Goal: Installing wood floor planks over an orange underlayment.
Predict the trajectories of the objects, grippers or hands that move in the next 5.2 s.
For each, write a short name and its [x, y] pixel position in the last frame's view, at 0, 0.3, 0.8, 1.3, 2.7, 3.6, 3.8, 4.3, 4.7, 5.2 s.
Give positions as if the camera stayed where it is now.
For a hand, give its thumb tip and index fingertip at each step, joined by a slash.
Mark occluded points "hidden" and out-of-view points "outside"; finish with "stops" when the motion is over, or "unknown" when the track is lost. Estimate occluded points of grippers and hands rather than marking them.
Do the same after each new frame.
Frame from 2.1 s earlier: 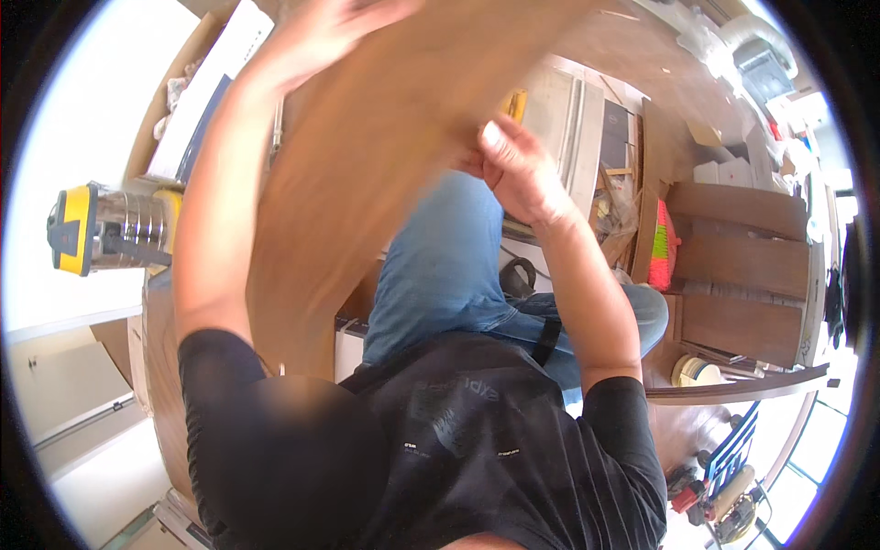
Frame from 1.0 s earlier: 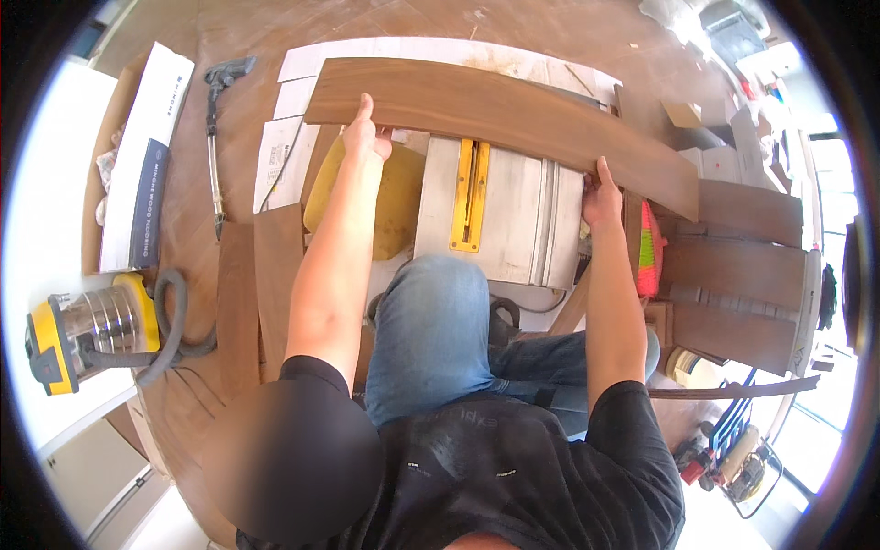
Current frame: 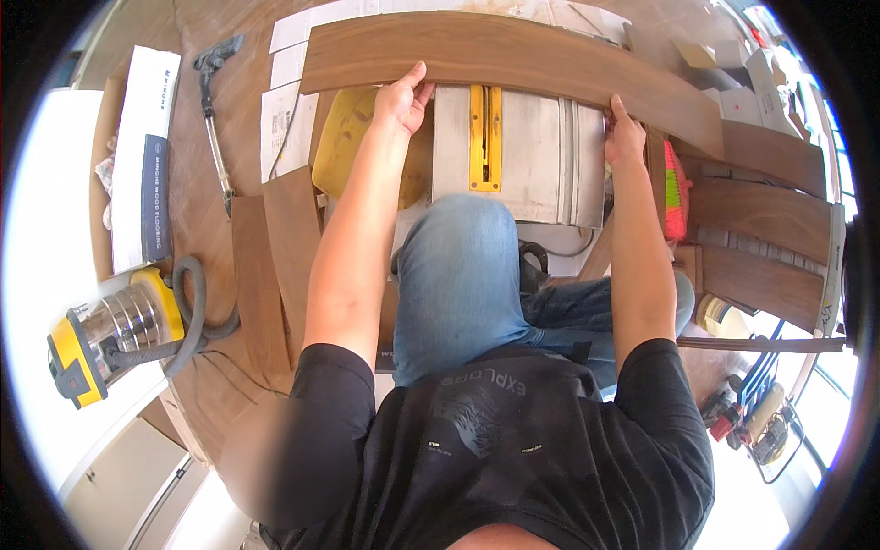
long brown wood floor plank: [516, 54] [517, 55] [518, 60] [518, 62] [516, 93] [537, 124] [543, 131] [593, 150] [609, 154] [615, 161]
left hand: [420, 64]/[416, 61] [420, 65]/[413, 62] [417, 70]/[414, 68] [419, 73]/[415, 71] [419, 104]/[411, 98] [415, 130]/[410, 122] [416, 136]/[413, 129] [416, 145]/[414, 139] unknown
right hand: [612, 98]/[615, 98] [612, 98]/[616, 97] [612, 101]/[616, 99] [614, 105]/[618, 104] [613, 133]/[621, 128] [613, 155]/[613, 154] [612, 162]/[612, 162] [612, 170]/[613, 169] [613, 174]/[613, 174] [615, 182]/[614, 182]

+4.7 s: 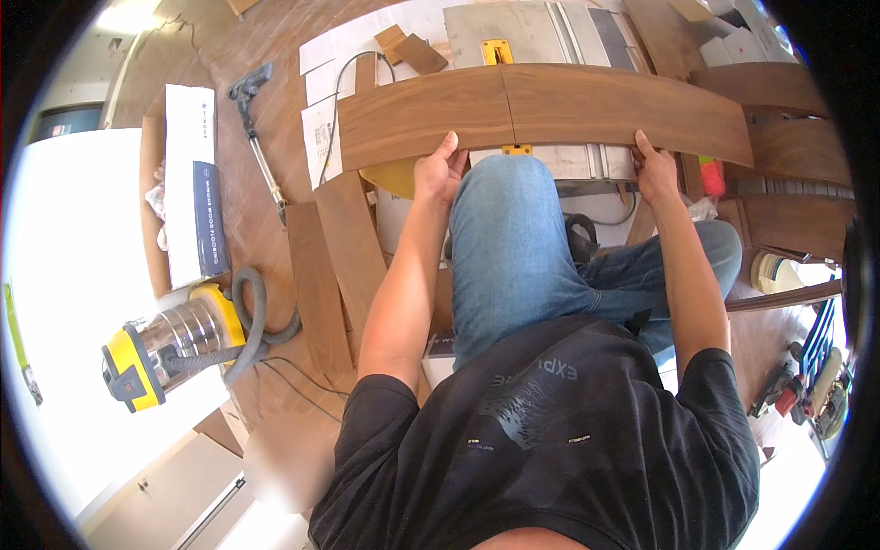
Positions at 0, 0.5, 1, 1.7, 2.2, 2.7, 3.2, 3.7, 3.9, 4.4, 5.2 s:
long brown wood floor plank: [626, 109] [633, 114] [634, 107] outside [342, 187] [273, 289] [325, 302] [329, 311] stops
long brown wood floor plank: [352, 250] [352, 250] [352, 250] [352, 250] [352, 250] [352, 250] [352, 250] [352, 250] [378, 298] [435, 154] [543, 10]
short brown plank offcut: [426, 115] [429, 120] [354, 169] [452, 421] [479, 408] [479, 408] [479, 408] [479, 408] [479, 408] [479, 408] hidden
right hand: [637, 131]/[639, 133] [641, 138]/[641, 141] [667, 132]/[657, 127] [677, 22]/outside [389, 184]/[356, 156] [343, 322]/[326, 291] [533, 190]/[522, 166] [562, 169]/[550, 151] [550, 187]/[537, 168] [454, 260]/[437, 212] [662, 38]/[658, 34]

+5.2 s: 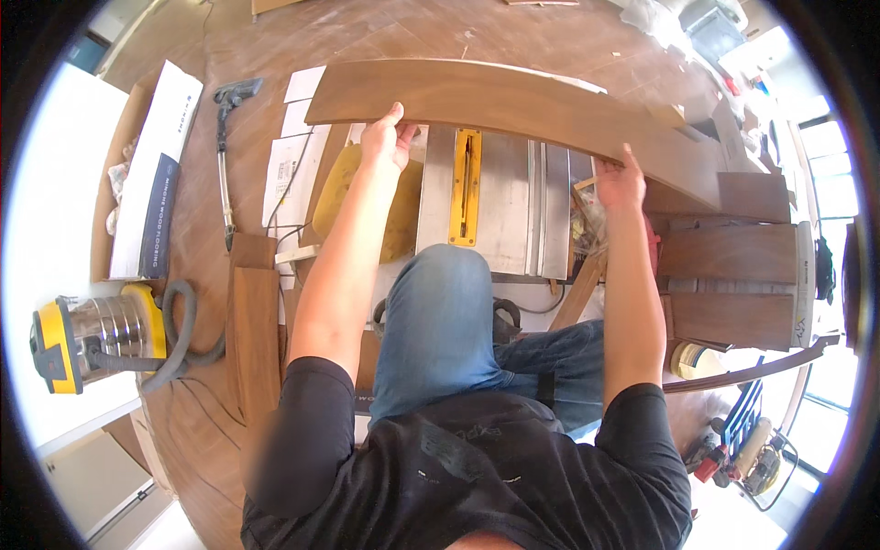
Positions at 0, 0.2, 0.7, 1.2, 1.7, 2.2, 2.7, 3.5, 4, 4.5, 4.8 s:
long brown wood floor plank: [520, 100] [498, 114] [496, 119] [495, 120] [497, 121] [500, 124] [503, 126] [499, 133] [499, 139] [498, 148] [501, 153]
left hand: [398, 104]/[395, 100] [394, 120]/[389, 118] [408, 128]/[401, 123] [409, 131]/[404, 128] [410, 134]/[403, 133] [409, 135]/[406, 134] [408, 137]/[405, 136] [409, 145]/[404, 142] [409, 154]/[403, 150] [408, 163]/[403, 159] [408, 168]/[402, 164]
right hand: [623, 145]/[621, 140] [587, 151]/[587, 149] [569, 156]/[573, 155] [571, 157]/[576, 155] [573, 159]/[576, 159] [573, 161]/[575, 160] [572, 164]/[574, 163] [572, 173]/[577, 168] [571, 179]/[576, 176] [572, 189]/[577, 185] [572, 196]/[578, 191]

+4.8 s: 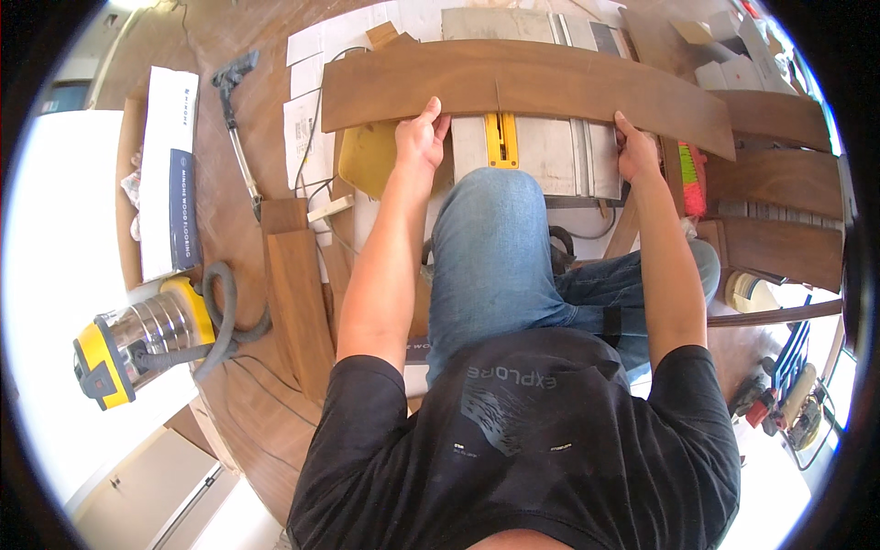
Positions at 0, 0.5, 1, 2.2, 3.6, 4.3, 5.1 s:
long brown wood floor plank: [531, 78] [531, 88] [537, 96] [616, 124] [593, 35] [298, 181] [325, 323]
short brown plank offcut: hidden hidden hidden [411, 117] [276, 345] [301, 405] [298, 321]
left hand: [435, 99]/[428, 96] [433, 111]/[428, 107] [434, 120]/[428, 116] [436, 141]/[432, 137] [195, 353]/[208, 308] [216, 330]/[230, 309] [292, 333]/[292, 338]
right hand: [614, 115]/[619, 109] [615, 123]/[616, 123] [615, 131]/[616, 132] [618, 152]/[617, 152] [670, 97]/[664, 63] [305, 319]/[293, 298] [561, 197]/[557, 163]

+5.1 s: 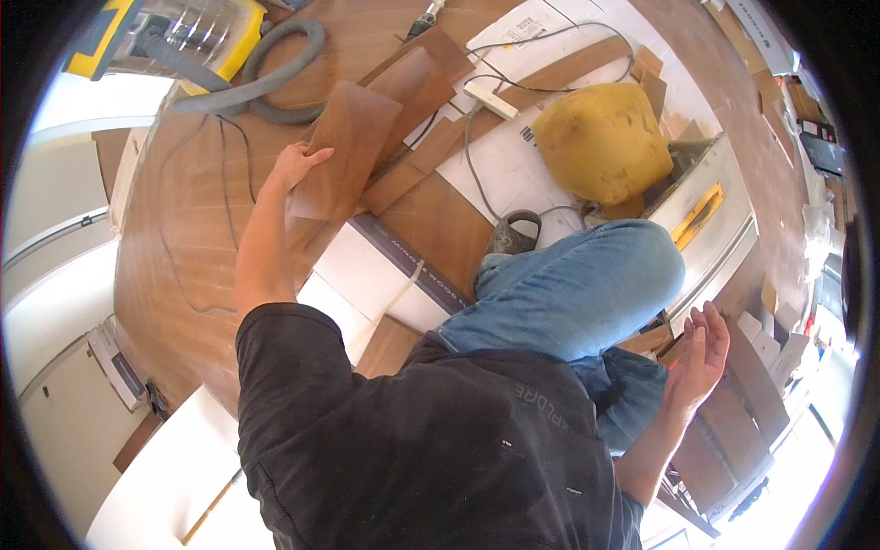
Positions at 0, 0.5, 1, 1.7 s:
short brown plank offcut: [344, 148] [286, 235] [350, 362] [389, 374]
left hand: [330, 153]/[316, 156] [289, 222]/[280, 206] [357, 369]/[353, 356] [373, 386]/[362, 372]
right hand: [703, 330]/[713, 310] [752, 341]/[756, 327] [777, 252]/[782, 248] [769, 225]/[771, 222]

